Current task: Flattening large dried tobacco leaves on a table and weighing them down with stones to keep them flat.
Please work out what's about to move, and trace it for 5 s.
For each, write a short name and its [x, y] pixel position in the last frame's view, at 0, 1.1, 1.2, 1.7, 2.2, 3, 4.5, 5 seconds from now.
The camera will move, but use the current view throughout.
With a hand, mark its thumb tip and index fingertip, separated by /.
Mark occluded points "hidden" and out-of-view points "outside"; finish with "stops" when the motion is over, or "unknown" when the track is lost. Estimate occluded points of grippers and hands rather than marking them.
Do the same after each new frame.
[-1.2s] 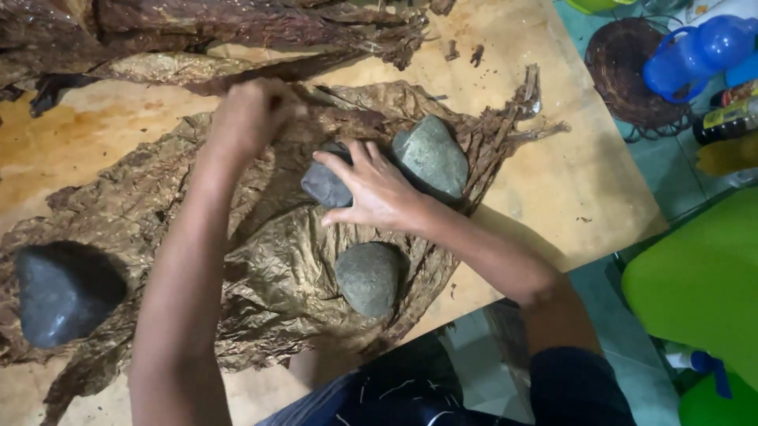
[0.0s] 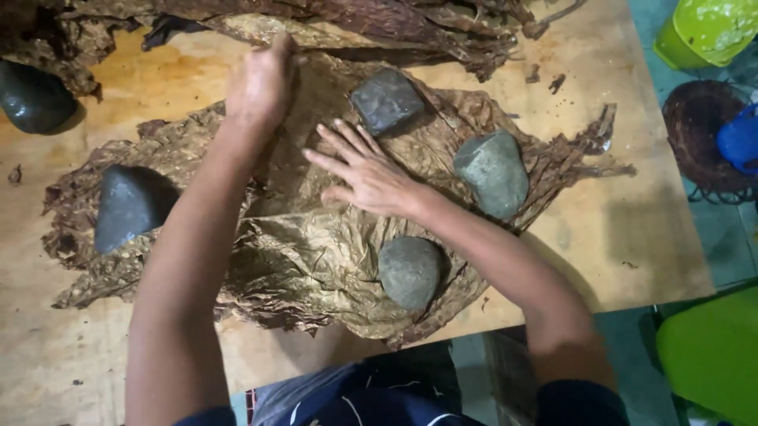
large dried tobacco leaf: [338, 201] [316, 203] [315, 202] [307, 211] [315, 211] [311, 216] [316, 216] [306, 209]
left hand: [290, 60]/[288, 60] [233, 86]/[221, 98] [229, 79]/[213, 85] [220, 188]/[186, 176] [175, 155]/[137, 153] [31, 224]/[49, 209] [65, 210]/[65, 212] [22, 169]/outside
right hand: [321, 193]/[304, 151] [306, 215]/[276, 185] [303, 229]/[274, 187] [303, 227]/[275, 185] [228, 254]/[193, 212] [233, 266]/[188, 212] [231, 271]/[182, 229] [234, 238]/[205, 219]

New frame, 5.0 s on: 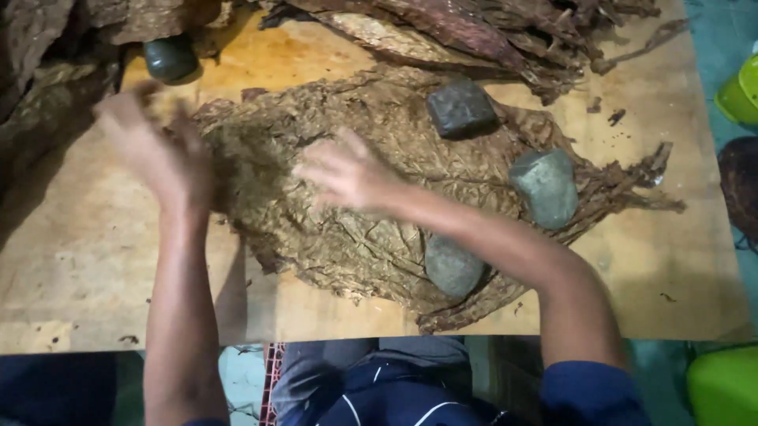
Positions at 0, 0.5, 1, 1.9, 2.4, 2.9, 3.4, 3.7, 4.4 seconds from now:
large dried tobacco leaf: [379, 183] [372, 184] [370, 183] [365, 178] [369, 174] [376, 177] [375, 176] [378, 176] [375, 184]
left hand: [167, 101]/[155, 84] [277, 103]/[259, 106] [320, 152]/[276, 105] [315, 167]/[286, 118] [318, 167]/[296, 125] [375, 176]/[346, 127] [373, 179]/[353, 132] [374, 181]/[354, 133] [384, 180]/[369, 132]
right hand: [312, 198]/[293, 175] [334, 89]/[328, 67] [288, 90]/[292, 94] [261, 85]/[265, 88] [313, 27]/[309, 25] [366, 77]/[372, 75] [366, 40]/[370, 45] [372, 45]/[378, 40] [342, 57]/[349, 54]

